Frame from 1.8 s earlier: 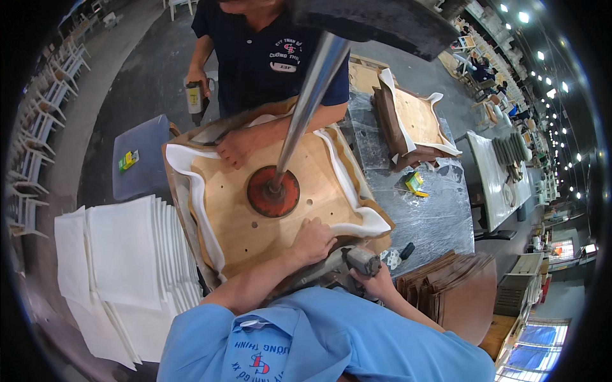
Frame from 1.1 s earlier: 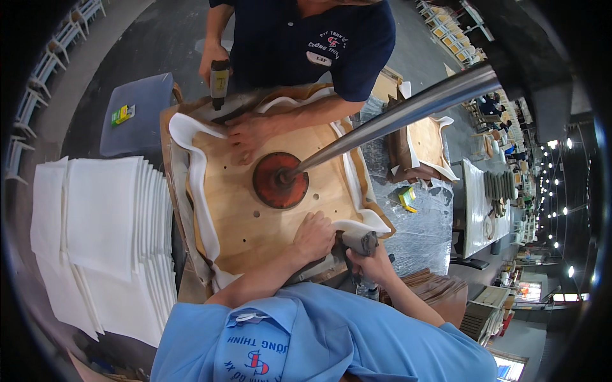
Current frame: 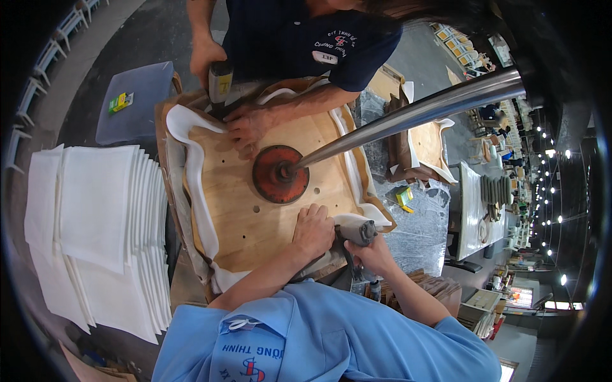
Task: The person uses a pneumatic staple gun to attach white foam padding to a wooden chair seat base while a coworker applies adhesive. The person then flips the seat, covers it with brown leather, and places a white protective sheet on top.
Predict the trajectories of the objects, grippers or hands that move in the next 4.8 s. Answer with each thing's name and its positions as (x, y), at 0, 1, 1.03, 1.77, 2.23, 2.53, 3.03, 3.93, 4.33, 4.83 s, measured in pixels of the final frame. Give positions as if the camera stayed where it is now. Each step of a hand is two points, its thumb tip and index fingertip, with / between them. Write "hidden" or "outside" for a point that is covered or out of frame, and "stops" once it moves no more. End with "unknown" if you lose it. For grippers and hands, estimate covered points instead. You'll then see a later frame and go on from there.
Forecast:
grey pneumatic staple gun: (355, 231) (353, 227) (355, 227) (359, 256) (310, 270) (309, 268) (306, 267) (368, 257) (362, 233) (360, 224)
left hand: (333, 230)/(329, 227) (278, 275)/(270, 267) (276, 273)/(269, 266) (275, 261)/(269, 262) (280, 259)/(273, 258) (280, 259)/(275, 258) (280, 260)/(274, 260) (332, 231)/(320, 219) (333, 226)/(324, 223) (334, 222)/(329, 216)
right hand: (345, 242)/(347, 238) (341, 238)/(346, 229) (341, 238)/(345, 229) (342, 266)/(352, 245) (293, 281)/(305, 255) (293, 278)/(302, 254) (288, 278)/(299, 256) (356, 264)/(363, 243) (351, 242)/(353, 227) (349, 236)/(351, 227)

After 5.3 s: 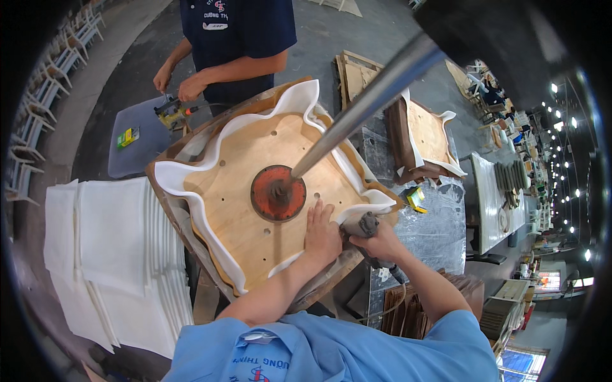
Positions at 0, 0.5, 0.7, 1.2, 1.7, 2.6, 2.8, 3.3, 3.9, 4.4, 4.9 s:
grey pneumatic staple gun: (360, 226) (363, 232) (359, 230) (364, 232) (357, 233) (355, 237) (356, 237) (352, 240) (352, 247) (354, 243) (351, 250)
left hand: (341, 234)/(334, 229) (338, 233)/(334, 226) (337, 234)/(333, 230) (334, 238)/(329, 232) (336, 241)/(332, 233) (333, 242)/(329, 236) (329, 247)/(324, 242) (329, 245)/(323, 240) (325, 246)/(321, 240) (324, 256)/(316, 249) (324, 254)/(318, 248)
right hand: (351, 240)/(353, 228) (354, 243)/(356, 233) (350, 245)/(353, 234) (353, 246)/(356, 235) (347, 249)/(348, 232) (346, 252)/(345, 228) (347, 251)/(347, 229) (343, 255)/(342, 234) (341, 262)/(340, 238) (342, 257)/(343, 236) (341, 266)/(340, 241)

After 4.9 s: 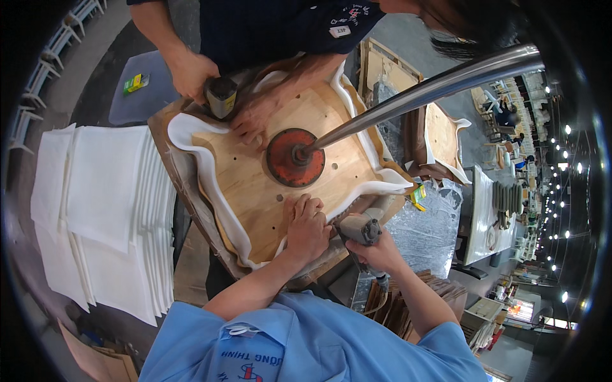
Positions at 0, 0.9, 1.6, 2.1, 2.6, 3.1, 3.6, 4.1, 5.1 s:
grey pneumatic staple gun: (360, 230) (354, 228) (350, 239) (347, 236) (344, 240) (348, 237) (338, 238) (350, 287) (341, 265)
left hand: (330, 230)/(324, 223) (324, 227)/(320, 223) (318, 224)/(315, 221) (313, 225)/(310, 222) (315, 228)/(313, 225) (302, 222)/(301, 215) (304, 246)/(301, 239) (323, 270)/(332, 246) (288, 299)/(299, 283)
right hand: (348, 245)/(349, 219) (340, 241)/(344, 224) (335, 251)/(339, 238) (333, 249)/(338, 230) (329, 254)/(335, 229) (332, 250)/(337, 227) (322, 252)/(328, 231) (335, 291)/(353, 268) (327, 266)/(344, 249)

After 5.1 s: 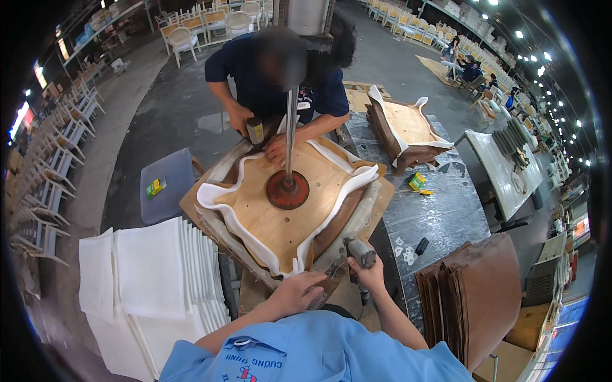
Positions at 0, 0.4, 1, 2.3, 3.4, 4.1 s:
left hand: (320, 290)/(324, 276) (283, 266)/(284, 255) (287, 273)/(286, 265) stops

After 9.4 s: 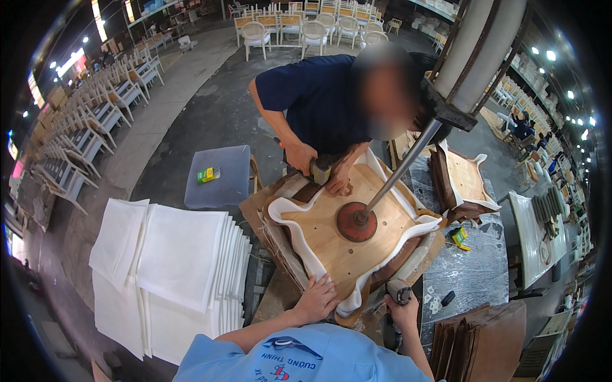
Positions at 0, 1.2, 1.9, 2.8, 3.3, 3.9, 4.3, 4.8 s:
left hand: (338, 303)/(338, 294) (324, 252)/(317, 244) (321, 257)/(318, 247) (324, 243)/(320, 239) (319, 235)/(317, 232) (323, 248)/(322, 243) stops

